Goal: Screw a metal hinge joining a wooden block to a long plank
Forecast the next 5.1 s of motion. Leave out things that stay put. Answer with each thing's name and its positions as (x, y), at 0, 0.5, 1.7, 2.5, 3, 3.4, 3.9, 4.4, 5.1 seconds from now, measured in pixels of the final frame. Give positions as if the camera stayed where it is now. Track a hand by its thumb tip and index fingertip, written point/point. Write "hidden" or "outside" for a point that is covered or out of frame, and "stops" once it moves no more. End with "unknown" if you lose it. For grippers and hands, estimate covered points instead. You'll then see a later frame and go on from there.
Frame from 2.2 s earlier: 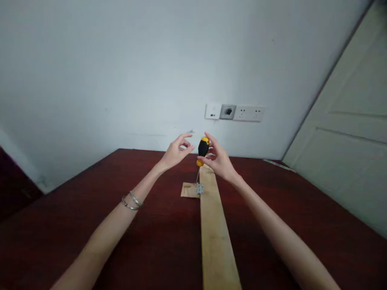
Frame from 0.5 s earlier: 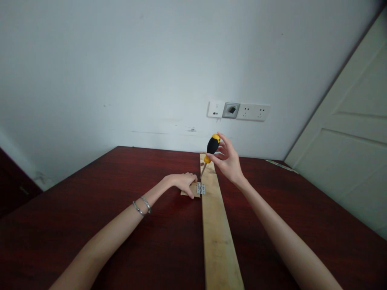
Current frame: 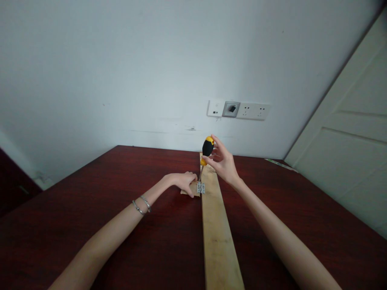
right hand: (205, 157)/(211, 135) (204, 158)/(209, 137) (203, 160)/(208, 138) (200, 161)/(205, 142) (199, 162)/(203, 143) (201, 159)/(200, 141) stops

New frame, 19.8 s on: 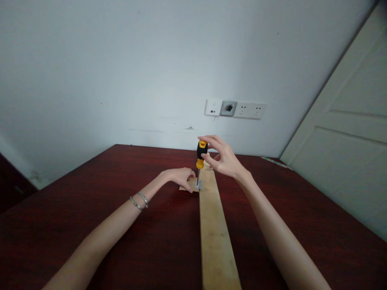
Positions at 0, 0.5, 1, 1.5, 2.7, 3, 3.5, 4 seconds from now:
right hand: (203, 155)/(198, 140) (203, 155)/(195, 139) (203, 156)/(196, 143) (200, 157)/(196, 142) (201, 156)/(195, 142) (200, 158)/(195, 145) (204, 160)/(193, 146) (198, 162)/(193, 150)

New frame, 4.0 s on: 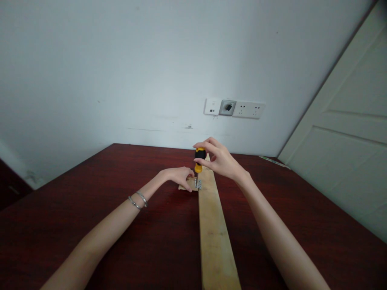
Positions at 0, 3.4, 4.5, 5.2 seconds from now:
black and yellow screwdriver: (199, 164) (202, 159) (217, 173) (215, 173)
right hand: (198, 161)/(193, 149) (202, 152)/(202, 136) (212, 154)/(211, 160) (211, 155)/(211, 160)

